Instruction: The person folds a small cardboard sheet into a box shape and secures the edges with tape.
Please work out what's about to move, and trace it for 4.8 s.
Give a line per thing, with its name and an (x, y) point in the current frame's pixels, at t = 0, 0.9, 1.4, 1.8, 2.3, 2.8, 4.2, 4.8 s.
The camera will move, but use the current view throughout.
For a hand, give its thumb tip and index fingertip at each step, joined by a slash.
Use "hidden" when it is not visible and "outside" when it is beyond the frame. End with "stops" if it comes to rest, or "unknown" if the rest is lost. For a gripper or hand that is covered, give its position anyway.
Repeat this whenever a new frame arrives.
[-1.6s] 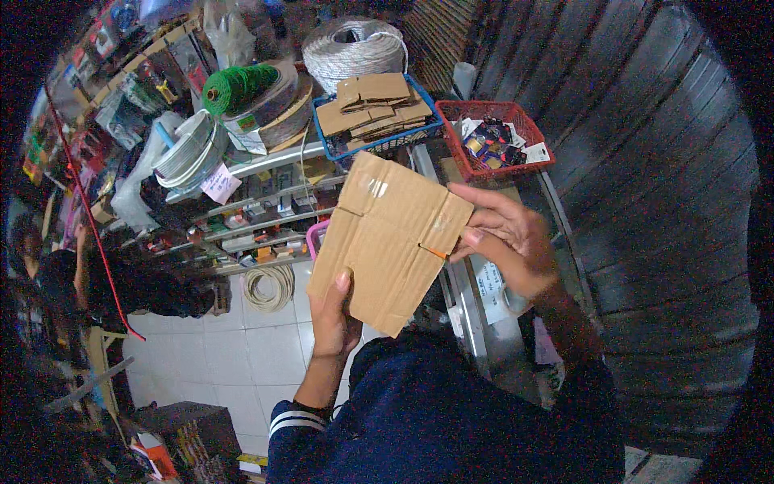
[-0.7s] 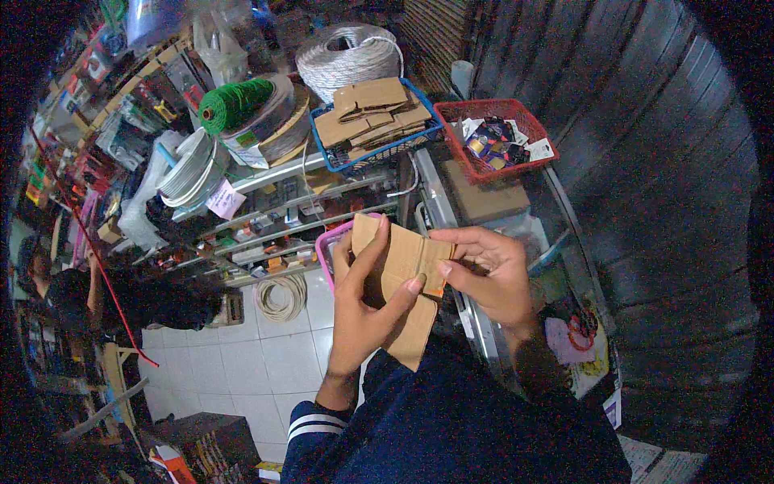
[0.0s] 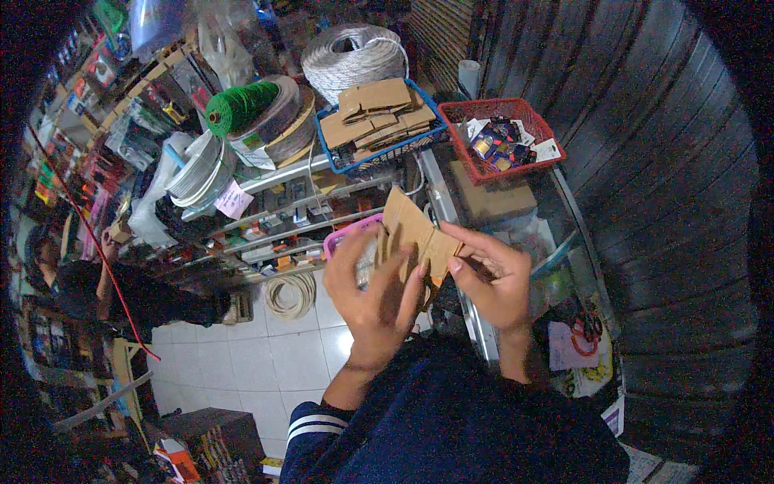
small brown cardboard box: (415, 242) (446, 230) (471, 223) (477, 225) (514, 194) (534, 191) (539, 187) (539, 201)
left hand: (420, 274)/(403, 243) (443, 254)/(433, 249) (462, 249)/(455, 242) (466, 254)/(460, 244) (500, 230)/(496, 220) (518, 228)/(514, 218) (520, 214)/(524, 201) (521, 204)/(514, 197)
right hand: (453, 262)/(445, 222) (468, 265)/(467, 230) (487, 263)/(492, 226) (496, 264)/(498, 229) (526, 248)/(536, 215) (540, 249)/(551, 220) (533, 223)/(549, 193) (539, 228)/(553, 195)

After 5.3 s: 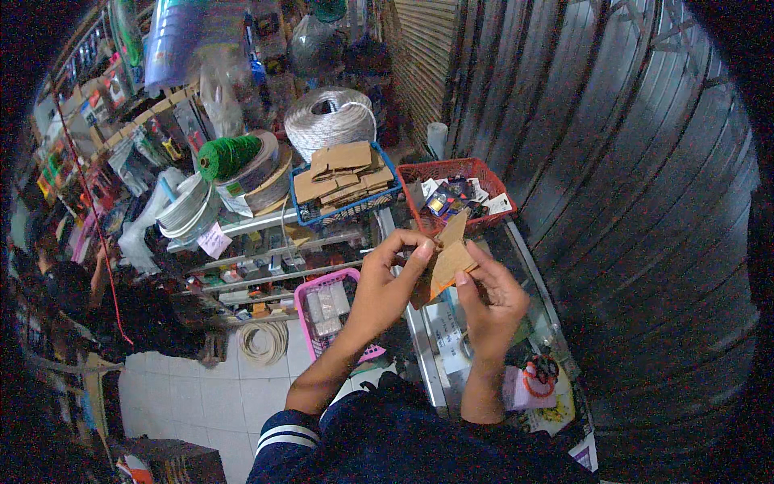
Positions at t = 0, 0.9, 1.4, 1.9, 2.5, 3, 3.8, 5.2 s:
small brown cardboard box: (445, 261) (453, 283) (454, 280) (442, 269) (405, 293) (394, 304) (386, 314) (379, 315)
left hand: (428, 246)/(430, 249) (390, 221)/(391, 224) (385, 253)/(384, 247) (404, 275)/(391, 254) (376, 276)/(383, 265) (363, 276)/(372, 275) (374, 305)/(373, 287) (375, 310)/(368, 305)
right hand: (458, 276)/(471, 245) (480, 277)/(486, 245) (484, 278)/(488, 261) (476, 269)/(478, 255) (460, 273)/(460, 240) (441, 290)/(441, 250) (411, 297)/(419, 245) (414, 288)/(416, 284)

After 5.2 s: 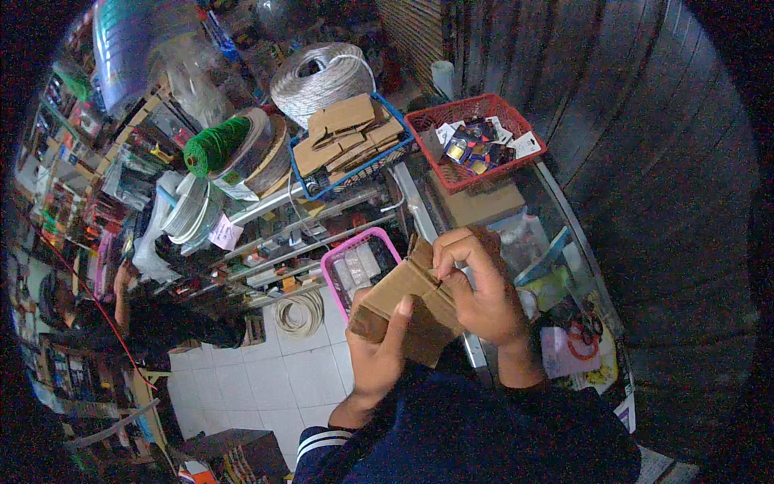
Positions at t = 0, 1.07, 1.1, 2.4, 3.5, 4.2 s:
small brown cardboard box: (409, 305) (392, 316) (391, 314) (364, 330) (369, 269) (400, 261)
left hand: (404, 299)/(395, 291) (383, 301)/(378, 292) (381, 300)/(376, 292) (344, 315)/(338, 305) (319, 289)/(319, 273) (404, 299)/(360, 266)
right hand: (447, 268)/(448, 266) (415, 266)/(417, 242) (411, 266)/(413, 242) (423, 198)/(426, 175) (402, 266)/(403, 244) (440, 266)/(433, 234)

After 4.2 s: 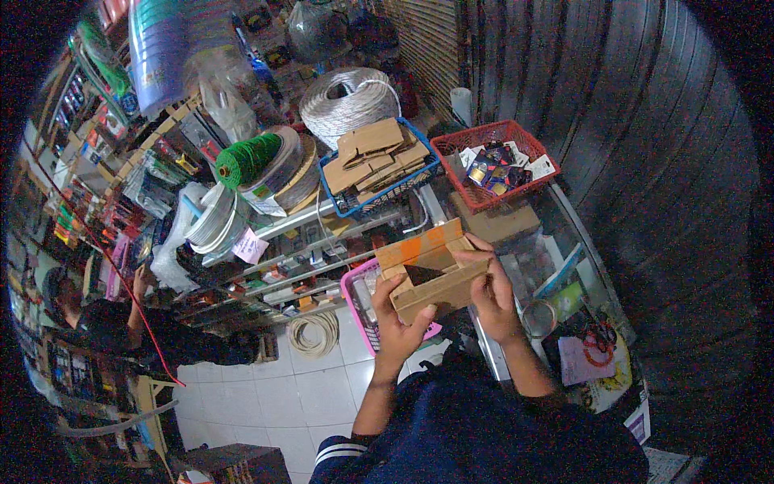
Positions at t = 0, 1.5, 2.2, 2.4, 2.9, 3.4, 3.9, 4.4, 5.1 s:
small brown cardboard box: (433, 271) (436, 308) (429, 267) (448, 282) (466, 298) (429, 282) (416, 275) (478, 275) (506, 262)
left hand: (435, 308)/(395, 277) (434, 340)/(420, 304) (418, 305)/(401, 271) (415, 308)/(417, 293) (435, 326)/(419, 312) (420, 311)/(412, 286) (419, 314)/(411, 285) (471, 306)/(462, 272) (489, 298)/(490, 250)
right hand: (471, 274)/(463, 246) (469, 276)/(460, 256) (479, 283)/(497, 265) (489, 284)/(509, 268) (506, 311)/(512, 265) (438, 277)/(458, 244) (407, 317)/(443, 239) (501, 317)/(523, 276) (548, 307)/(557, 303)

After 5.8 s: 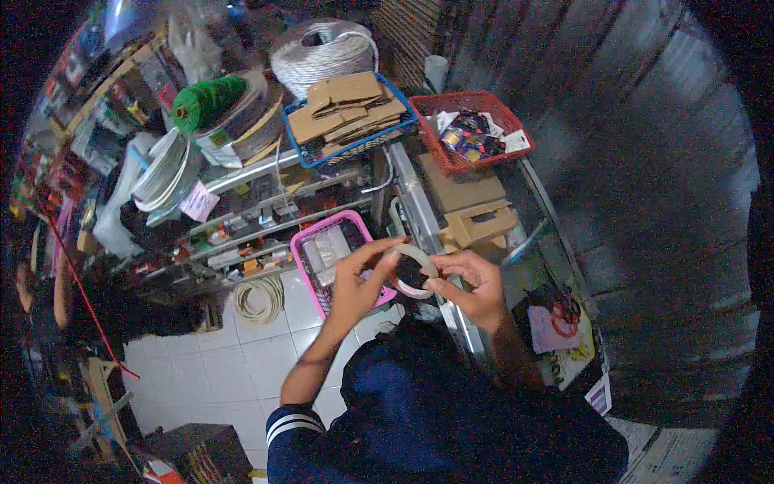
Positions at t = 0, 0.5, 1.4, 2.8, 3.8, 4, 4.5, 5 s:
roll of clear tape: (412, 271) (423, 297) (443, 360) (368, 254) (397, 274) (395, 272) (385, 266) (444, 289)
black-handled scissors: (564, 305) (564, 305) (568, 300) (441, 216) (444, 235) (442, 232) (444, 264) (560, 296)
left hand: (397, 258)/(400, 240) (423, 287)/(423, 280) (448, 350)/(449, 343) (387, 283)/(373, 204) (411, 321)/(422, 217) (408, 318)/(417, 215) (406, 305)/(365, 173) (462, 319)/(473, 240)
right hand: (431, 286)/(436, 263) (429, 321)/(434, 297) (564, 312)/(567, 299) (459, 241)/(441, 212) (465, 282)/(446, 221) (463, 278)/(442, 222) (480, 300)/(460, 247) (564, 291)/(575, 282)

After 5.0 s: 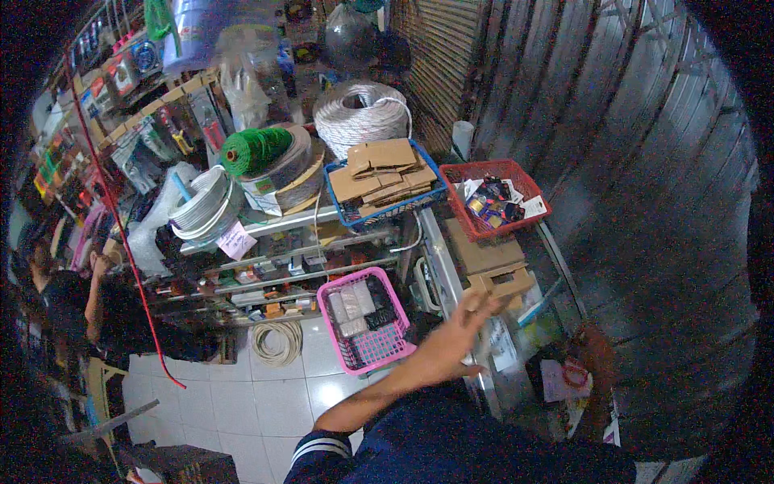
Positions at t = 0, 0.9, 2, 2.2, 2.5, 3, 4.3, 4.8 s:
roll of clear tape: (460, 336) (513, 361) stops
left hand: (478, 368)/(491, 298) (526, 367)/(535, 323) (511, 360)/(505, 317) (496, 351)/(470, 307) (442, 343)/(419, 318) (449, 355)/(436, 332) (493, 316)/(495, 293) (490, 315)/(492, 294)
right hand: (575, 344)/(586, 335) (542, 325)/(546, 309) (515, 326)/(525, 317) (508, 320)/(516, 304) (516, 297)/(513, 252) (487, 285)/(513, 247) (498, 287)/(504, 269) (495, 288)/(501, 271)

